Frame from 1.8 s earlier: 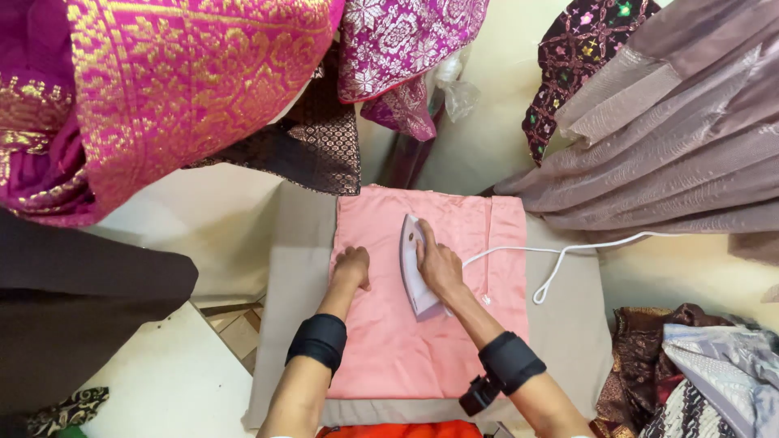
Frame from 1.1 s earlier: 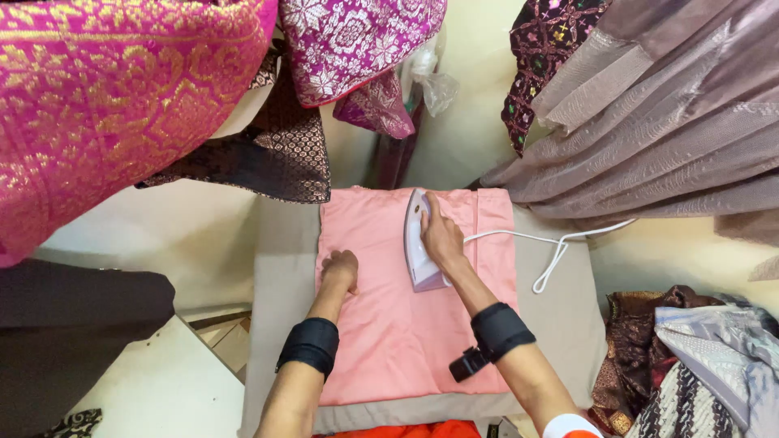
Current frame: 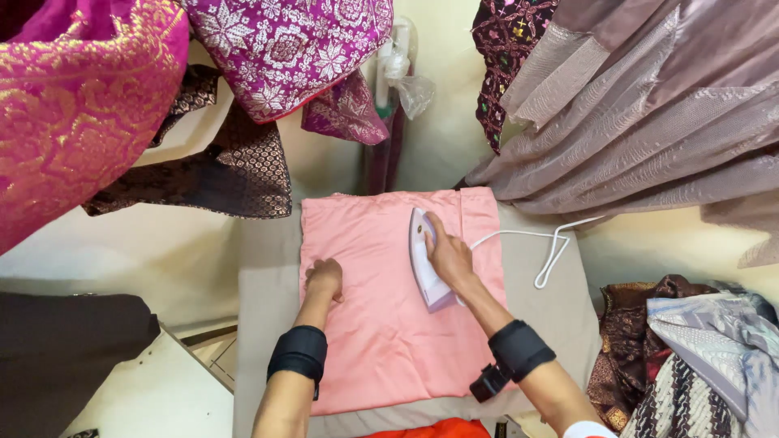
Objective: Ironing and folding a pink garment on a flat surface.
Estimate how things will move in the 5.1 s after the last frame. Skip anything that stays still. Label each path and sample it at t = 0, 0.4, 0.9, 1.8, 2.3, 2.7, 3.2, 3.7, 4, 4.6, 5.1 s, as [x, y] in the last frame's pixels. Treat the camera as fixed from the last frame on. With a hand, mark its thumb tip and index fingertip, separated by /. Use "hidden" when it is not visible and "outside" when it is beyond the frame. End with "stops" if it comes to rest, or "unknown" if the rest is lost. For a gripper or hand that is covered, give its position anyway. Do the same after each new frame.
white and lilac iron: [427, 260] [430, 257] [460, 227] [465, 240] [483, 250] [483, 240] [511, 224] [521, 242] [511, 250] [486, 231] [485, 239]
left hand: [339, 301]/[327, 270] [341, 302]/[327, 271] [374, 291]/[370, 279] [453, 322]/[453, 304] [447, 323]/[452, 310] [444, 324]/[449, 310] [456, 313]/[449, 302] [465, 223]/[458, 212] [477, 276]/[473, 244] [462, 345]/[470, 311] [453, 368]/[463, 333]
right hand: [426, 234]/[429, 212] [429, 236]/[435, 213] [460, 197]/[467, 175] [463, 213]/[467, 193] [485, 225]/[491, 205] [484, 217]/[490, 196] [519, 195]/[523, 176] [528, 219]/[531, 199] [515, 228]/[517, 208] [488, 209]/[492, 185] [488, 212]/[494, 191]

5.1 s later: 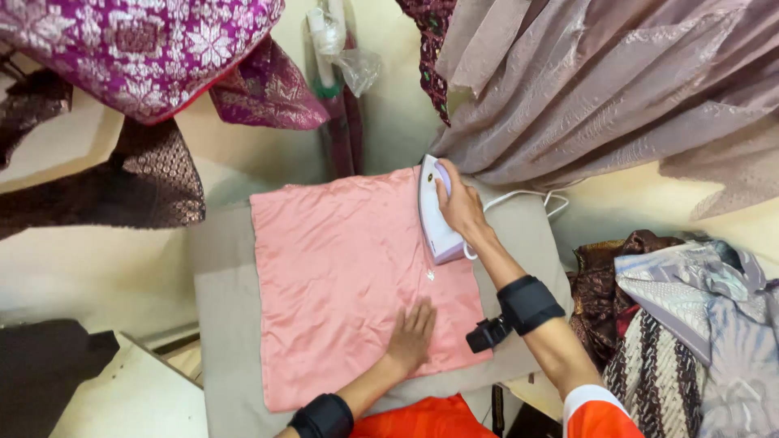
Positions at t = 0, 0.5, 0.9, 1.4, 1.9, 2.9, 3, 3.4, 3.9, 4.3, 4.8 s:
white and lilac iron: [438, 211] [468, 312] [466, 300] [496, 391] [446, 388] [499, 413] [479, 415] [486, 417] [411, 429] [331, 437] [428, 414]
left hand: [427, 345]/[434, 309] [425, 367]/[425, 308] [422, 386]/[419, 327] [436, 408]/[416, 357] [396, 372]/[363, 353] [368, 373]/[337, 341] [368, 373]/[338, 340] [367, 375]/[337, 342] [311, 395]/[299, 368] [277, 374]/[288, 359] [280, 373]/[286, 360]
right hand: [438, 182]/[442, 159] [472, 285]/[475, 261] [466, 262]/[471, 240] [477, 359]/[485, 316] [430, 361]/[422, 335] [470, 383]/[475, 359] [450, 387]/[454, 362] [462, 399]/[462, 371] [394, 408]/[397, 380] [323, 422]/[329, 396] [431, 385]/[439, 360]

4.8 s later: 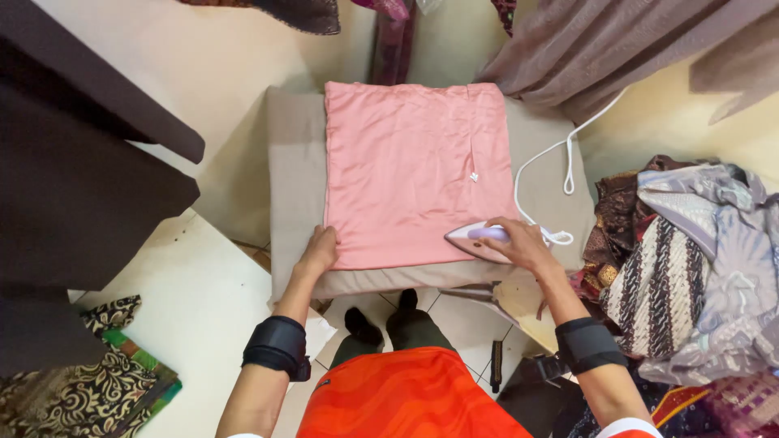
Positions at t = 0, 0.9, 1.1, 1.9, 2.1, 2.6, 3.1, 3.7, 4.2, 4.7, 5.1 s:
white and lilac iron: [491, 240] [604, 175] [598, 154] [595, 174] stops
pink satin garment: [420, 174] [420, 174] [420, 174] [420, 174] [420, 174] [420, 174] [420, 174] [427, 168] [431, 198] [436, 198] [434, 180]
left hand: [331, 251]/[337, 241] [566, 221]/[566, 217] [548, 218]/[547, 215] [552, 216]/[551, 214] [565, 214]/[564, 211] [454, 235]/[451, 231] [360, 275]/[365, 260] [348, 255]/[350, 245] [345, 292]/[350, 280] [361, 247]/[360, 236] [357, 150]/[352, 147]
right hand: [482, 242]/[489, 225] [609, 182]/[610, 187] [597, 163]/[599, 172] [586, 191]/[599, 187] [582, 200]/[607, 191] [497, 259]/[500, 244] [508, 257]/[511, 244] [530, 239]/[530, 230] [548, 267]/[549, 262] [546, 219]/[547, 214] [525, 143]/[528, 141]

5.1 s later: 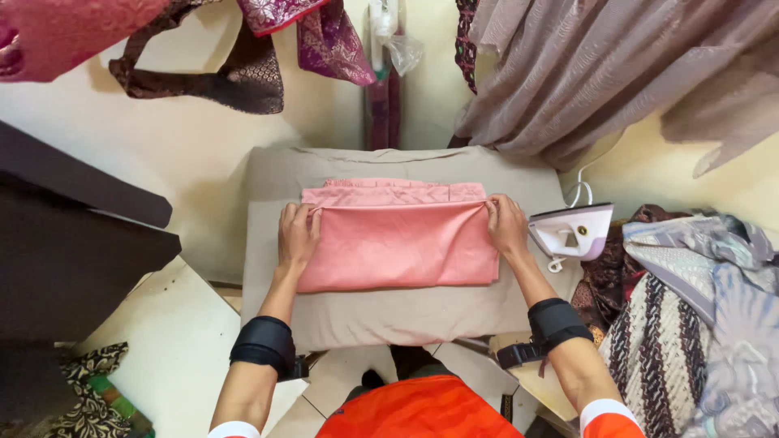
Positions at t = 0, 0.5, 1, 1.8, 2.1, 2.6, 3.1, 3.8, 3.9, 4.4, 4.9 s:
white and lilac iron: [573, 234] [573, 234] [573, 234] [573, 234] [573, 234] [573, 234] [573, 234] [561, 210] [549, 211] [462, 232] [472, 240]
pink satin garment: [398, 237] [391, 221] [387, 227] stops
left hand: [318, 212]/[314, 209] [319, 175]/[312, 175] [371, 220]/[357, 192] [410, 242]/[409, 230] [439, 259]/[433, 230] [436, 256]/[428, 229] [464, 271]/[448, 232] [457, 260]/[453, 237] [437, 254]/[430, 231] [409, 253]/[396, 221] [412, 252]/[399, 221]
right hand: [488, 203]/[491, 201] [464, 173]/[468, 171] [420, 211]/[425, 185] [514, 263]/[521, 260] [471, 256]/[490, 259] [479, 263]/[501, 250] [527, 276]/[537, 267] [564, 213]/[567, 220] [552, 206]/[559, 214] [461, 214]/[477, 190] [473, 224]/[488, 200]

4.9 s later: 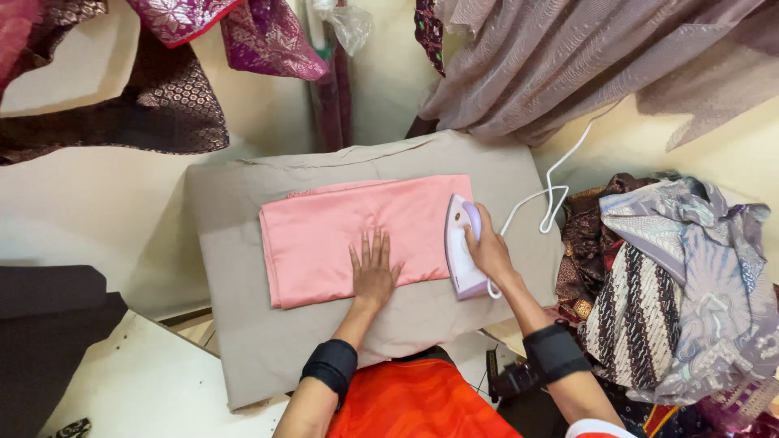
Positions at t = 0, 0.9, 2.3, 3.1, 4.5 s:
white and lilac iron: [466, 247] [437, 247] [436, 230] [384, 243] [331, 250]
left hand: [403, 264]/[385, 233] [396, 272]/[386, 241] [328, 266]/[306, 237] [325, 270]/[306, 239] [286, 275]/[271, 249]
right hand: [466, 230]/[478, 203] [434, 228]/[443, 199] [434, 212]/[443, 181] [380, 225]/[379, 197] [312, 248]/[325, 225]

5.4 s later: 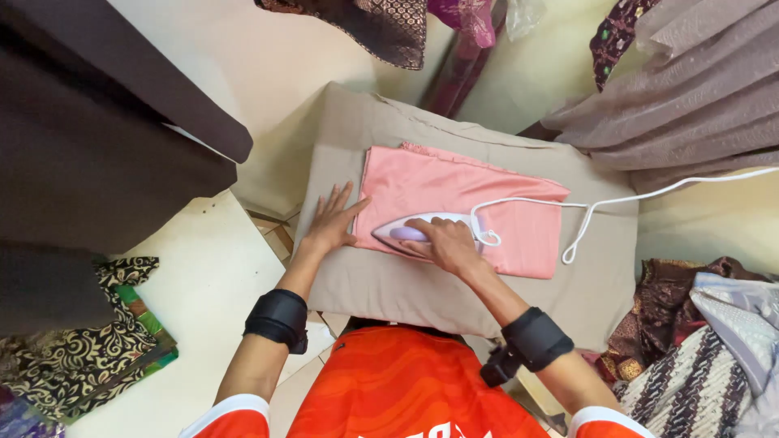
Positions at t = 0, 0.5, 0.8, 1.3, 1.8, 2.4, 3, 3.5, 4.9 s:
white and lilac iron: [424, 236] [448, 256] [443, 262] [533, 271] [553, 280] [461, 259] [440, 248] [444, 224] [489, 180]
left hand: [353, 244]/[369, 198] [362, 237]/[369, 200] [355, 239]/[364, 201] [356, 239]/[365, 201] [358, 234]/[364, 199] [353, 237]/[356, 204] [347, 227]/[356, 202] [365, 211]/[369, 203] [382, 246]/[377, 219]
right hand: [406, 245]/[410, 224] [429, 263]/[435, 244] [421, 273]/[428, 252] [513, 275]/[519, 258] [538, 287]/[541, 268] [440, 269]/[445, 247] [418, 256]/[425, 235] [433, 216]/[439, 197] [469, 185]/[476, 166]

